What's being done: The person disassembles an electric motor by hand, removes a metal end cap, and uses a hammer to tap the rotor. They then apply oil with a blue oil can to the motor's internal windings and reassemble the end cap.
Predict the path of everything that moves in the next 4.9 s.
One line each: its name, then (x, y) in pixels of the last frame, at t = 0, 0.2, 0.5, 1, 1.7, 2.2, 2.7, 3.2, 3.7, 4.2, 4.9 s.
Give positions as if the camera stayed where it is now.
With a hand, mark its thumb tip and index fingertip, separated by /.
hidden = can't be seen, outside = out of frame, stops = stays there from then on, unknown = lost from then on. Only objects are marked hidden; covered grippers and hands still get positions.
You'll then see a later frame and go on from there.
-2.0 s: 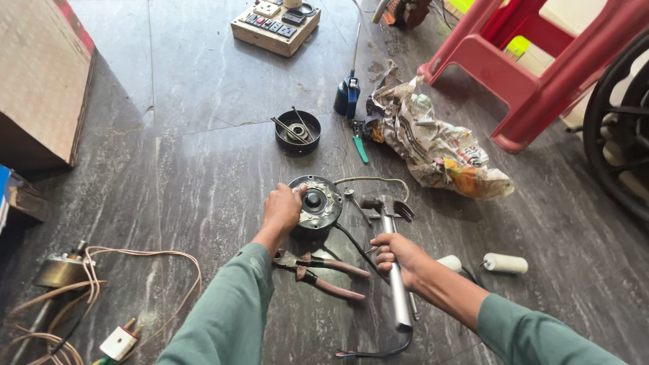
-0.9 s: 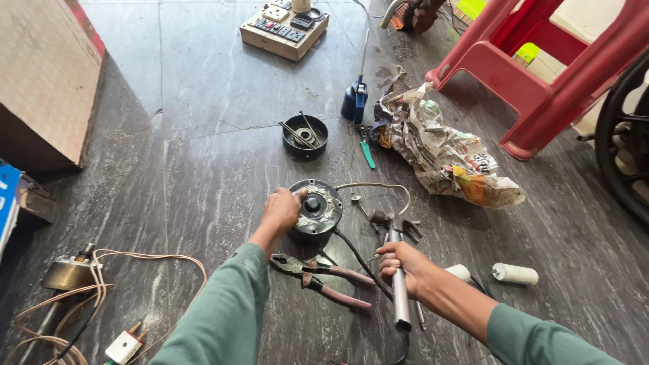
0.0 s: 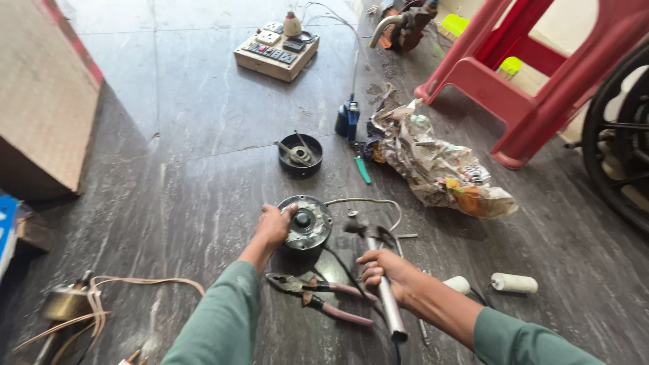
claw hammer with steel handle: (381, 276) (382, 279) (385, 286) (379, 284) (380, 260) (376, 269) (377, 256) (337, 222) (338, 222) (340, 218) (432, 256)
left hand: (295, 205)/(267, 210) (295, 206)/(268, 207) (294, 204)/(267, 208) (291, 203)/(264, 208) (289, 203)/(267, 210) (289, 204)/(266, 211) (288, 204)/(263, 211) (283, 202)/(268, 215) (270, 199)/(268, 214) stops
right hand: (362, 260)/(372, 259) (362, 263)/(369, 263) (364, 269)/(372, 268) (359, 274)/(366, 274) (361, 260)/(368, 260) (360, 266)/(364, 264) (359, 253)/(364, 252) (328, 227)/(334, 223) (334, 223)/(337, 219) (336, 221)/(338, 213) (415, 247)/(422, 249)

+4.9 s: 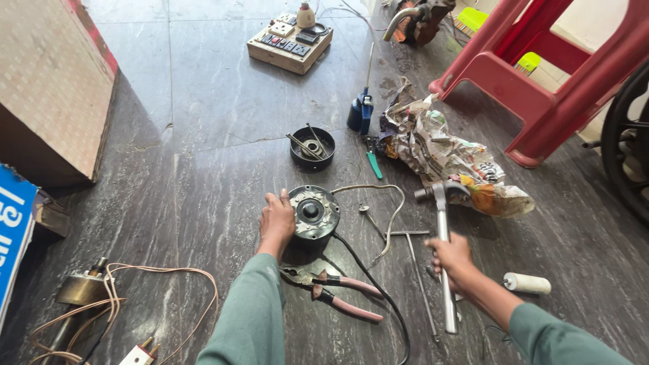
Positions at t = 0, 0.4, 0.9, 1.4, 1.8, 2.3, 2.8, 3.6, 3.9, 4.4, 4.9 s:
claw hammer with steel handle: (444, 251) (457, 278) (458, 283) (450, 280) stops
black electric motor with copper windings and cables: (311, 216) (312, 216) (311, 215) (312, 208) (316, 209) (316, 226) (303, 234) (299, 250) (301, 254) (302, 255) (302, 261)
left hand: (284, 190)/(274, 201) (285, 189)/(280, 205) (296, 186)/(285, 202) (307, 183)/(285, 197) (315, 191)/(285, 187) (320, 228)/(292, 195) (302, 266)/(282, 215) (284, 273)/(265, 235) (274, 257)/(283, 273) (278, 234)/(295, 249) (275, 240)/(297, 258)
right hand: (427, 242)/(434, 244) (439, 264)/(444, 266) (458, 276)/(466, 276) (320, 209)/(342, 216) (323, 211)/(325, 204) (326, 247)/(328, 208) (322, 250)/(308, 208) (309, 274)/(295, 234) (317, 269)/(304, 234) (317, 282)/(300, 245) (322, 311)/(299, 286)

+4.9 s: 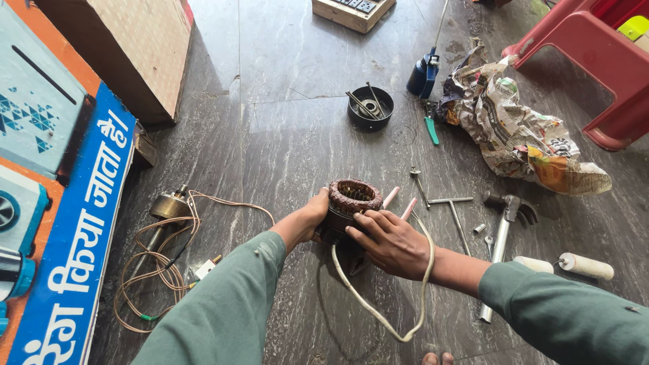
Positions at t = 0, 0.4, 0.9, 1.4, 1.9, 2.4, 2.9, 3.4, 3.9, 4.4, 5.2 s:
black electric motor with copper windings and cables: (351, 209) (350, 215) (351, 218) (350, 212) (347, 212) (341, 216) (342, 209) (333, 221) stops
left hand: (325, 189)/(343, 209) (324, 189)/(336, 212) (328, 185)/(339, 209) (330, 182)/(341, 206) (326, 180)/(336, 205) (328, 181)/(335, 200) (324, 175)/(330, 197) (324, 183)/(321, 206) (324, 186)/(313, 200) (340, 184)/(330, 204) (318, 201)/(314, 194)
right hand: (368, 252)/(349, 226) (378, 262)/(366, 238) (386, 267)/(376, 240) (377, 241)/(384, 195) (369, 241)/(368, 198) (371, 235)/(371, 201) (390, 229)/(399, 201) (436, 238)/(447, 215) (414, 226)/(414, 198) (450, 233)/(448, 222) (486, 260)/(494, 236)

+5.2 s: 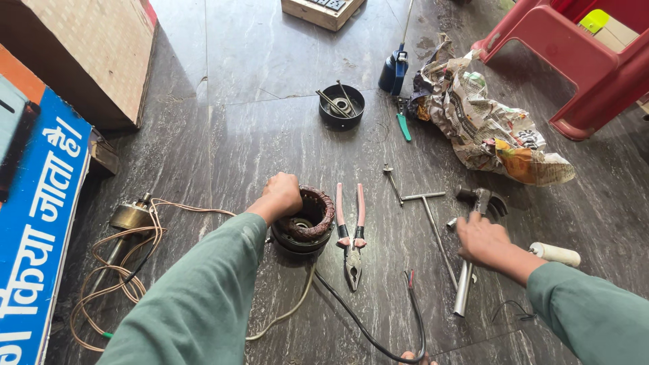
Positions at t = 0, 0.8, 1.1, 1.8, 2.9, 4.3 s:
black electric motor with copper windings and cables: (303, 221) (303, 230) (311, 226) (318, 228) (318, 228) (310, 217)
blue oil can with long spout: (392, 73) (392, 73) (392, 73) (392, 73) (392, 68) (390, 170)
left hand: (291, 201)/(288, 194) (288, 213)/(288, 210) (303, 209)/(302, 200) (345, 189)/(338, 187) (366, 106)/(353, 95) (310, 195)/(308, 201)
right hand: (460, 252)/(467, 228) (323, 231)/(334, 231) (324, 225)/(335, 227) (376, 190)/(388, 193) (381, 84)/(397, 77) (398, 111)/(412, 148)

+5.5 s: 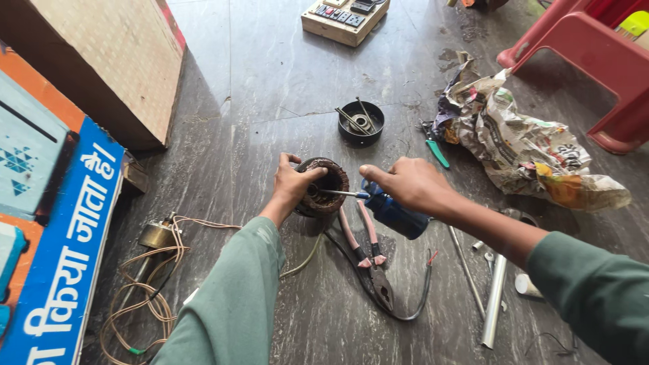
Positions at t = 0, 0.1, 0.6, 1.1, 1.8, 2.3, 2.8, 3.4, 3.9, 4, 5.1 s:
blue oil can with long spout: (398, 211) (395, 214) (391, 212) (395, 214) (394, 193) (394, 193) (393, 192) (394, 193) (392, 191) stops
right hand: (363, 170)/(397, 198) (360, 173)/(394, 199) (366, 170)/(391, 194) (371, 174)/(397, 197) (361, 169)/(387, 177) (363, 166)/(384, 173) (362, 164)/(382, 174) (368, 161)/(389, 170) (361, 161)/(384, 171) (353, 162)/(386, 172) (346, 156)/(386, 170)

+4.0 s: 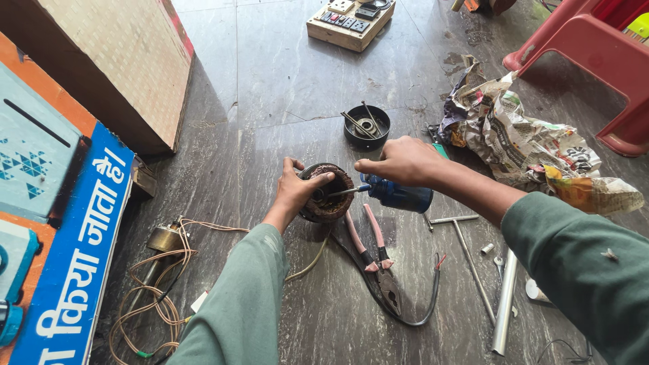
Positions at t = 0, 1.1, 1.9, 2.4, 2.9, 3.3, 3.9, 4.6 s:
blue oil can with long spout: (402, 194) (398, 195) (390, 192) (385, 189) (387, 192) (387, 191) (388, 193) (392, 195)
left hand: (331, 176)/(301, 167) (328, 176)/(300, 168) (319, 176)/(291, 172) stops
right hand: (361, 165)/(394, 175) (354, 159)/(395, 173) (352, 148)/(374, 133) (348, 140)/(364, 130) (350, 140)/(366, 133) (343, 143)/(363, 130) (343, 143)/(366, 129) (343, 159)/(381, 169)

